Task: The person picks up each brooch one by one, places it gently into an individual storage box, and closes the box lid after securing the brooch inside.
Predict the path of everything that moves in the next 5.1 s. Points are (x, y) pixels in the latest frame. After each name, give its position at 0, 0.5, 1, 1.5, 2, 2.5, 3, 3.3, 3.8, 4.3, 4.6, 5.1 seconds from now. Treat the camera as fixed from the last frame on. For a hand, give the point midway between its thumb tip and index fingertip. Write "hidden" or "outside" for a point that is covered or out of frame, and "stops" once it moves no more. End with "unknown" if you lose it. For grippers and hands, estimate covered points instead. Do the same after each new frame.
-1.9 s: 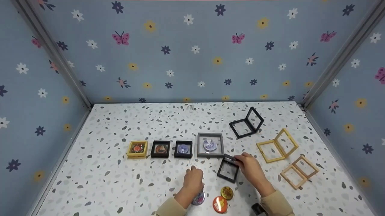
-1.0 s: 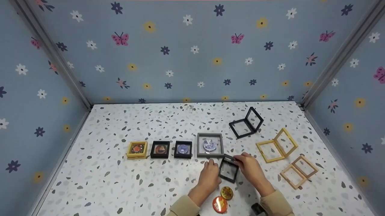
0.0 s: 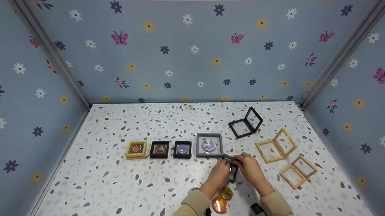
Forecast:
small black display box: (230, 169) (231, 169) (230, 169) (228, 169) (228, 169) (228, 170) (228, 170) (227, 170) (228, 169) (229, 170) (229, 170) (223, 173)
left hand: (224, 165) (225, 167) (225, 167) (219, 169) (214, 173) (215, 173) (214, 172) (215, 172) stops
right hand: (229, 157) (229, 157) (229, 157) (229, 157) (228, 159) (226, 165) (225, 173) (224, 175) (225, 177) (233, 162) (240, 150) (250, 130)

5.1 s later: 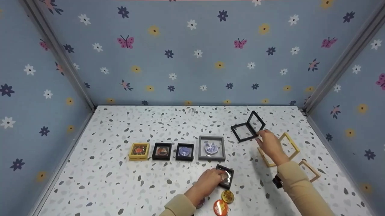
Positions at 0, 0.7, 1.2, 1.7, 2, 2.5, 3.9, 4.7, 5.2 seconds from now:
small black display box: (224, 176) (211, 175) (203, 174) (195, 174) (188, 173) (179, 174) (153, 174) (140, 175) (134, 175)
red-brown round brooch: (224, 176) (211, 175) (203, 173) (195, 174) (188, 173) (179, 173) (153, 173) (140, 175) (134, 175)
large black display box: (248, 128) (248, 128) (248, 128) (248, 128) (248, 128) (250, 134) (247, 157) (244, 167) (242, 172)
left hand: (219, 175) (205, 174) (194, 175) (188, 173) (181, 176) (172, 176) (145, 180) (132, 181) (126, 182)
right hand: (252, 134) (261, 120) (260, 120) (258, 121) (258, 123) (258, 129) (258, 151) (257, 160) (253, 164)

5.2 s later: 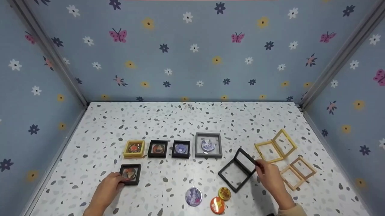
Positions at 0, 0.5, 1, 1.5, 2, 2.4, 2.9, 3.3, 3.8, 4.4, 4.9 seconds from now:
large purple round brooch: (194, 196) (194, 196) (194, 196) (194, 196) (194, 196) (194, 197) (194, 197) (196, 196) (208, 189) (223, 181) (231, 177)
left hand: (121, 181) (120, 181) (137, 177) (167, 183) (187, 191) (193, 192) (193, 193) (193, 194) (206, 186) (220, 179) (227, 175)

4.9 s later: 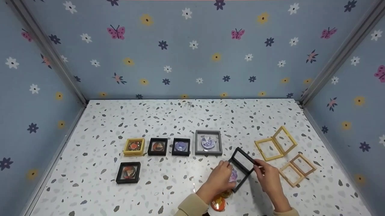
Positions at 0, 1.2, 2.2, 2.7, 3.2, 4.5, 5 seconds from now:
left hand: (228, 172) (232, 172) (220, 169) (216, 172) (216, 172) (216, 172) (218, 169)
right hand: (249, 160) (249, 160) (248, 160) (246, 164) (238, 175) (230, 186) (238, 179)

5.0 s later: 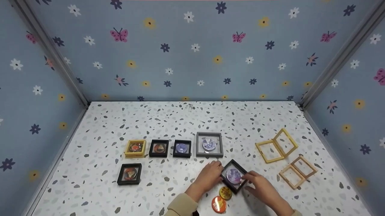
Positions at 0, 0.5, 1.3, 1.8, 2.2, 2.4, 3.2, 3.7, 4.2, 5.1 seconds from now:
large black display box: (234, 176) (234, 177) (233, 176) (228, 175) (222, 174) (219, 175) (210, 175) (203, 175) (195, 175) (172, 175)
large purple round brooch: (234, 176) (234, 176) (233, 176) (227, 175) (221, 174) (219, 175) (210, 175) (202, 175) (195, 175) (172, 175)
large yellow display box: (277, 147) (277, 147) (277, 147) (277, 147) (274, 148) (272, 149) (263, 157) (256, 163) (248, 168) (237, 175)
small yellow round brooch: (226, 193) (226, 193) (225, 193) (223, 195) (222, 196) (221, 196) (218, 198) stops
left hand: (219, 171) (223, 176) (220, 177) (216, 177) (211, 178) (209, 179) (201, 181) (194, 182) (187, 182) (164, 184)
right hand: (239, 181) (258, 157) (286, 138) (287, 139) (285, 140) (283, 141) (273, 149) (266, 154) (258, 159) (248, 164)

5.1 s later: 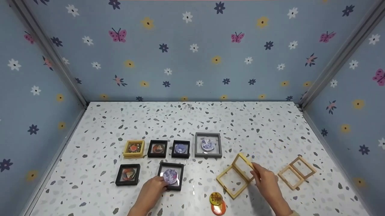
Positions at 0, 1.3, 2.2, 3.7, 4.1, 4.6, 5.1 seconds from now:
large black display box: (170, 176) (156, 176) stops
large purple round brooch: (170, 176) (156, 176) stops
small yellow round brooch: (216, 199) (216, 199) (216, 199) (219, 199) (219, 199) (219, 197) (226, 185)
left hand: (162, 185) (148, 184) (177, 183) (216, 194) (216, 192) (214, 194) (221, 184)
right hand: (247, 164) (239, 166) stops

